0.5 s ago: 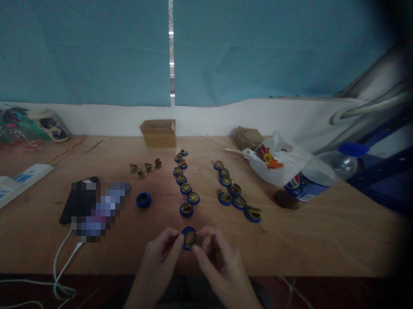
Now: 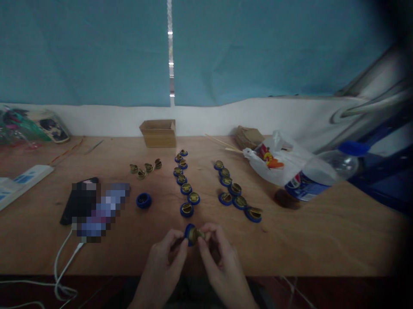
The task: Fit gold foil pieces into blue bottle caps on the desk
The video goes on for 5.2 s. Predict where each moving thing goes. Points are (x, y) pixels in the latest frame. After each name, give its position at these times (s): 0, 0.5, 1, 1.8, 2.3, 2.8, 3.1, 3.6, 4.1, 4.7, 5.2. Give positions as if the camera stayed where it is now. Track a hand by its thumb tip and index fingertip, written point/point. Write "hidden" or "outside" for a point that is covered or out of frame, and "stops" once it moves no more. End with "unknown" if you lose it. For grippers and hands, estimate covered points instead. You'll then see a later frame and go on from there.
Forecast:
blue cap with gold insert: (192, 234) (198, 231) (192, 224) (195, 226) (204, 225) (247, 226) (247, 226) (247, 225) (245, 224) (248, 227) (248, 227)
blue plastic cap ring: (144, 199) (144, 199) (144, 199) (144, 199) (144, 199) (143, 199) (143, 199) (150, 206) (168, 228) (137, 169) (140, 173)
left hand: (187, 240)/(191, 247) (179, 239)/(184, 237) (150, 227)/(152, 226) (146, 207)/(143, 196) (148, 209)/(145, 196) (146, 203)/(139, 190) (147, 201)/(142, 189) (154, 215)/(150, 201) (167, 236)/(168, 226) (141, 172)/(142, 167) (143, 170)/(143, 169)
right hand: (201, 238)/(199, 236) (208, 231)/(201, 226) (203, 232)/(199, 229) (201, 223)/(195, 221) (212, 222)/(206, 223) (256, 225)/(253, 224) (255, 225)/(253, 223) (254, 225)/(253, 222) (245, 221)/(248, 217) (209, 227)/(206, 224) (214, 230)/(210, 225)

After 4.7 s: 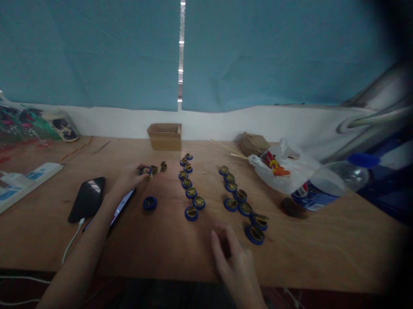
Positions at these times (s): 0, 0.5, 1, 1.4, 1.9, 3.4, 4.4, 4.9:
blue plastic cap ring: (143, 171) (147, 175) (147, 175) (147, 175) hidden (201, 240) (197, 243) (198, 245)
gold metal piece: (148, 177) hidden hidden hidden hidden (202, 250) (198, 246) (198, 243)
right hand: (216, 233)/(212, 229) (221, 236)/(217, 231) (222, 238)/(217, 233) (222, 239)/(217, 235) (218, 240)/(213, 238) (205, 243)/(210, 245) (205, 251)/(202, 249) (207, 252)/(203, 254)

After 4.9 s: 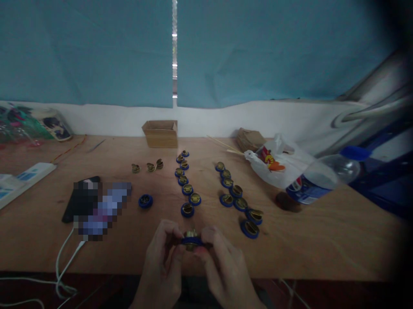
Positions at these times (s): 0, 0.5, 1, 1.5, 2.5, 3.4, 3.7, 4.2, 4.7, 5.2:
blue plastic cap ring: (192, 241) (191, 241) (192, 242) (196, 240) (133, 247) (132, 246) (133, 246) (150, 244) (175, 239) (174, 238)
gold metal piece: (191, 239) (189, 246) (192, 243) (192, 236) (133, 244) (132, 243) (133, 244) (150, 241) (175, 237) (174, 235)
blue plastic cap ring: (146, 201) (146, 201) (146, 201) (146, 201) (143, 203) (142, 200) (143, 196) (179, 235) (212, 243) (197, 238)
left hand: (179, 240)/(182, 240) (185, 238)/(183, 236) (186, 235)/(179, 228) (190, 242)/(194, 233) (143, 245)/(133, 225) (141, 243)/(132, 225) (142, 243)/(133, 225) (157, 243)/(151, 225) (179, 241)/(178, 225) (175, 242)/(174, 225)
right hand: (201, 247)/(196, 249) (198, 244)/(197, 258) (199, 236)/(201, 259) (205, 241)/(191, 232) (147, 201)/(149, 196) (136, 205)/(146, 194) (139, 203)/(146, 190) (177, 242)/(175, 228) (213, 252)/(205, 234) (202, 248)/(193, 230)

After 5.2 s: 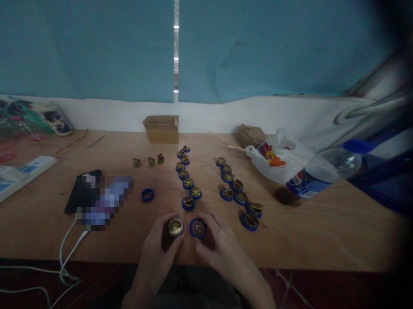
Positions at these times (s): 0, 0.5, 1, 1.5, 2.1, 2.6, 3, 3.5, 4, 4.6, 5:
blue plastic cap ring: (176, 229) (178, 228) (176, 228) (173, 228) (176, 228) (177, 228) (179, 228) (177, 224) (167, 225) (157, 224) (158, 224)
gold metal piece: (176, 227) (179, 228) (179, 227) (175, 227) (179, 227) (179, 227) (181, 227) (177, 222) (167, 224) (157, 222) (158, 222)
blue plastic cap ring: (198, 228) (191, 223) (200, 216) (203, 218) (202, 222) (202, 219) (202, 215) (202, 211) (201, 231) stops
left hand: (177, 233)/(175, 217) (181, 235)/(178, 215) (175, 236)/(176, 215) (171, 235)/(174, 216) (175, 235)/(179, 216) (176, 235)/(179, 216) (181, 236)/(179, 215) (183, 228)/(175, 215) (175, 227)/(164, 213) (166, 224)/(154, 212) (166, 224)/(154, 213)
right hand: (202, 239)/(194, 221) (195, 234)/(182, 220) (206, 227)/(192, 211) (212, 226)/(193, 211) (211, 229)/(191, 214) (210, 225)/(190, 210) (201, 229)/(180, 218) (204, 219)/(193, 204) (202, 228)/(201, 218) (180, 250)/(177, 238) (179, 248)/(176, 240)

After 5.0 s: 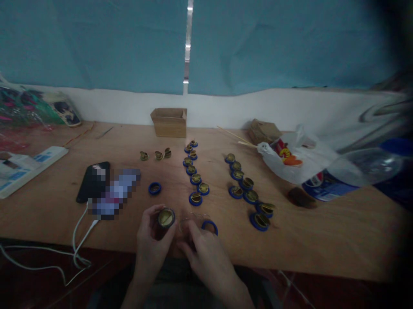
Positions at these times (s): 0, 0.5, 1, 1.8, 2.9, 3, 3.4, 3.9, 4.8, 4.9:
blue plastic cap ring: (166, 219) (166, 219) (185, 226) (199, 236) (195, 235) (194, 233) (190, 237) (195, 237) (193, 233) (194, 231)
gold metal piece: (166, 217) (166, 218) (187, 225) (197, 236) (192, 240) (192, 240) (189, 242) (193, 242) (193, 232) (194, 231)
left hand: (174, 220)/(162, 208) (175, 220)/(163, 208) (189, 233)/(181, 210) (197, 245)/(201, 221) (193, 249)/(186, 244) (192, 249)/(180, 250) (192, 252)/(171, 265) (194, 253)/(179, 250) (196, 240)/(187, 230) (196, 240)/(190, 229)
right hand: (186, 243)/(183, 236) (188, 242)/(180, 240) (207, 227)/(205, 227) (209, 233)/(209, 238) (197, 247)/(202, 259) (198, 246)/(199, 262) (195, 246)/(190, 263) (203, 247)/(199, 261) (205, 231)/(205, 228) (203, 229)/(203, 228)

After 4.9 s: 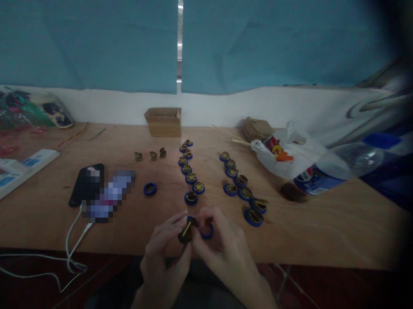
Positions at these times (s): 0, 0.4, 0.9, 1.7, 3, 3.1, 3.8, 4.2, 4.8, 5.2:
blue plastic cap ring: (187, 230) (178, 214) (173, 163) (176, 156) stops
gold metal piece: (187, 229) (176, 213) (176, 185) (177, 155) stops
blue plastic cap ring: (206, 229) (206, 229) (206, 229) (206, 228) (228, 225) (230, 223) (207, 232) (204, 225) (207, 233) (211, 238)
gold metal piece: (154, 156) (154, 156) (154, 156) (154, 156) (155, 149) (157, 152) (211, 231) (210, 228) (209, 234) (213, 240)
left hand: (190, 238)/(184, 227) (178, 218)/(177, 198) (178, 162)/(177, 154) (174, 234)/(183, 226) (159, 149)/(157, 144) (160, 156)/(155, 145) (208, 242)/(207, 217) (197, 230)/(194, 201) (195, 229)/(191, 207) (201, 235)/(194, 214)
right hand: (198, 228)/(197, 227) (215, 216)/(216, 223) (223, 228)/(221, 233) (206, 235)/(204, 220) (226, 228)/(225, 216) (228, 226)/(228, 211) (208, 243)/(203, 218) (208, 241)/(205, 213) (217, 230)/(208, 231) (217, 234)/(211, 228)

